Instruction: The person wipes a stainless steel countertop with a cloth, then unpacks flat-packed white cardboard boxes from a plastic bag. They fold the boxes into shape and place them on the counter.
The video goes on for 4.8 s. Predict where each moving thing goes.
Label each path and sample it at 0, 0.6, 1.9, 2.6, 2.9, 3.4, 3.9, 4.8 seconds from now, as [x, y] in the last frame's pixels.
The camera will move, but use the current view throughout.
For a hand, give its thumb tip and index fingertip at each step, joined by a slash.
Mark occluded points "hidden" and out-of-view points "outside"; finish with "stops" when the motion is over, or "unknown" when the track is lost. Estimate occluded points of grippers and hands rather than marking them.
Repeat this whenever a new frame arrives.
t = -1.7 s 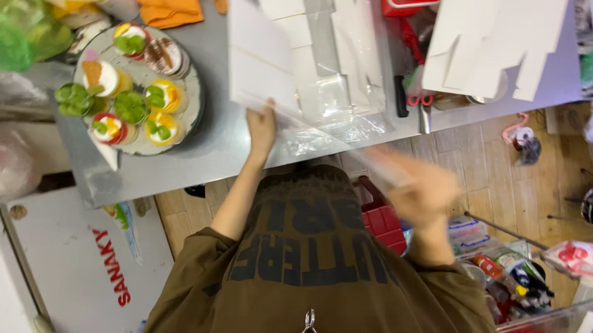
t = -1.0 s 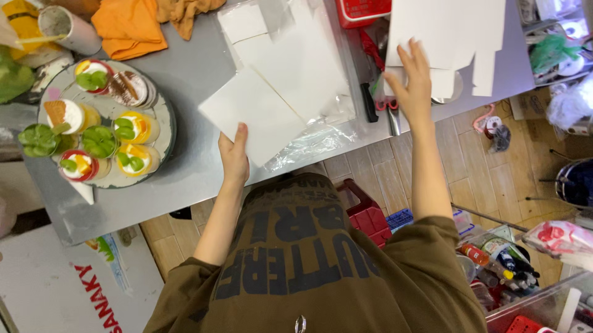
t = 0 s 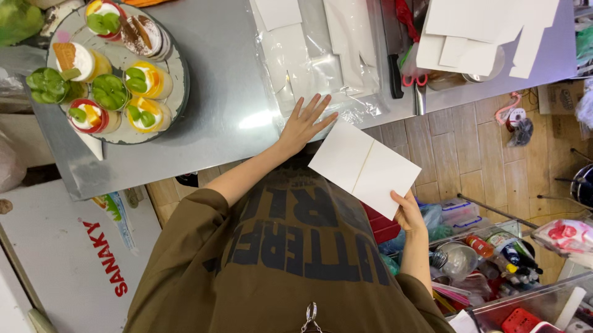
large rubber-banded stack of white cards: [365, 168] [331, 73] outside stops
small rubber-banded stack of slotted cards: hidden hidden outside [311, 95] [369, 127] [370, 99] [337, 93] [327, 124]
clear plastic bag of flat white boxes: [315, 56] [310, 46] [314, 7] [319, 17] [316, 26] stops
left hand: [307, 123]/[336, 110] [311, 123]/[312, 122] [314, 102]/[314, 98] [305, 103]/[305, 100] [324, 114]/[318, 93] [322, 90]/[316, 82] [306, 109]/[299, 92] [299, 110]/[295, 111]
right hand: [394, 192]/[394, 179] [340, 114]/[337, 105] [309, 12]/[302, 10] [330, 109]/[328, 106] [406, 134]/[401, 124] [379, 137]/[391, 99] [339, 106]/[343, 86] [343, 136]/[311, 117]

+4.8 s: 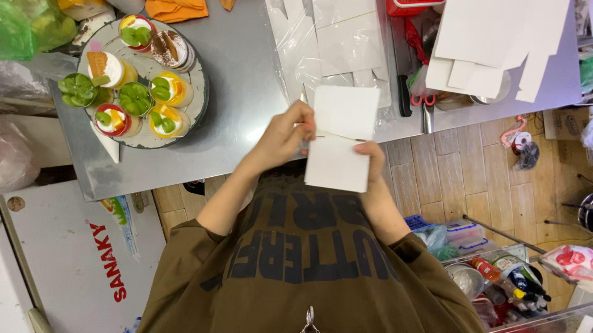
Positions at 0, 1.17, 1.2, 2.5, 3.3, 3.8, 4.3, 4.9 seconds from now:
small rubber-banded stack of slotted cards: [341, 139] [311, 171] [311, 171] [376, 120] [537, 107] [500, 75] [526, 75] [508, 71]
white slotted divider card: hidden hidden hidden [365, 86] [501, 6] [509, 5] hidden hidden
left hand: [316, 125]/[312, 125] [295, 131]/[280, 122] [297, 131]/[282, 122] [346, 108]/[338, 92] [489, 19]/outside [501, 65]/[492, 50] [483, 34]/[472, 20] [513, 58]/[519, 4]
right hand: [356, 151]/[325, 132] [333, 165]/[294, 166] [334, 166]/[293, 168] [393, 123]/[373, 103] [550, 116]/[532, 87] [504, 86]/[487, 74] [552, 77]/[530, 68] [531, 62]/[537, 46]

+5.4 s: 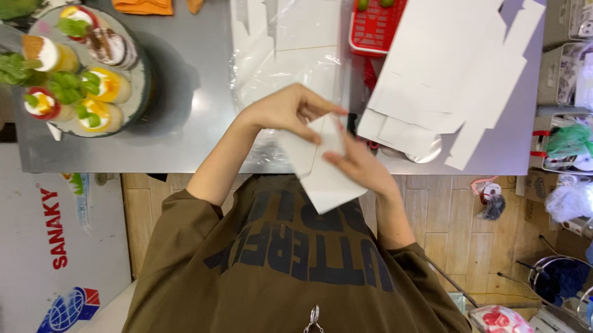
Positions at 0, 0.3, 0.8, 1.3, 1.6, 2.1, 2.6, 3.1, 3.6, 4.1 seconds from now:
small rubber-banded stack of slotted cards: [322, 165] [248, 173] [230, 163] [299, 202] [285, 184] [259, 81] stops
clear plastic bag of flat white boxes: [289, 60] [289, 60] [289, 60] [289, 60] [280, 85] [285, 90] [281, 88] stops
left hand: [319, 144]/[346, 109] [279, 149]/[287, 135] [237, 134]/[248, 116] [265, 157]/[272, 122] [265, 143]/[269, 132] [270, 161]/[271, 158] [282, 135]/[288, 110] [287, 125]/[294, 111] [282, 118]/[286, 116] [284, 125]/[285, 122]
right hand: [326, 153]/[329, 131] [287, 171]/[287, 156] [291, 169]/[296, 159] [339, 218]/[349, 202] [315, 200]/[325, 188] [276, 111]/[289, 97] [306, 142]/[313, 133] [301, 134]/[305, 125] [293, 131]/[300, 125] [297, 139]/[301, 134]

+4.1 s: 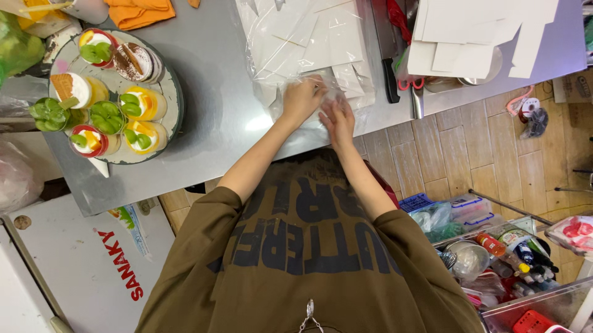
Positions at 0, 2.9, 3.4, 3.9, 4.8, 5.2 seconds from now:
clear plastic bag of flat white boxes: [308, 51] outside outside [293, 41] [293, 41] [290, 55]
transparent plastic sheet: [320, 88] hidden hidden outside [471, 3] [471, 3]
left hand: [325, 90]/[324, 87] [326, 89]/[341, 72] [306, 67]/[314, 31] [266, 114]/[278, 103] [307, 144]/[306, 113] [279, 144]/[271, 141]

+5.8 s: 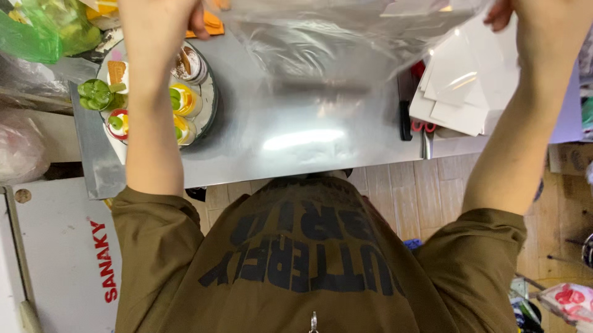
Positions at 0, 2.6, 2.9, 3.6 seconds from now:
clear plastic bag of flat white boxes: [338, 37] hidden [337, 54] [339, 50]

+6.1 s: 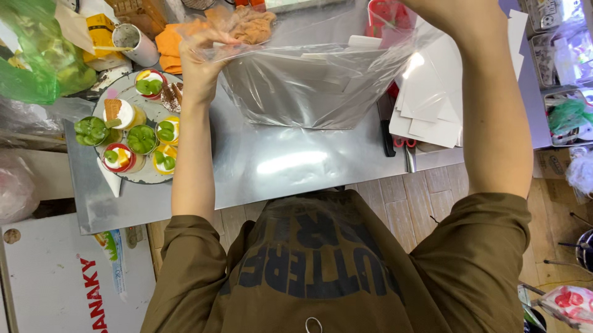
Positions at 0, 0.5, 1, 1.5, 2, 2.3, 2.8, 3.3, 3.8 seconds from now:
clear plastic bag of flat white boxes: [310, 74] [313, 73] [317, 76] [323, 80] [318, 84] [316, 85] [316, 78] [310, 77] [308, 79]
left hand: [238, 50]/[233, 44] [234, 53]/[229, 45] [248, 52]/[237, 36] [355, 25]/[359, 17] [346, 23]/[356, 10] unknown

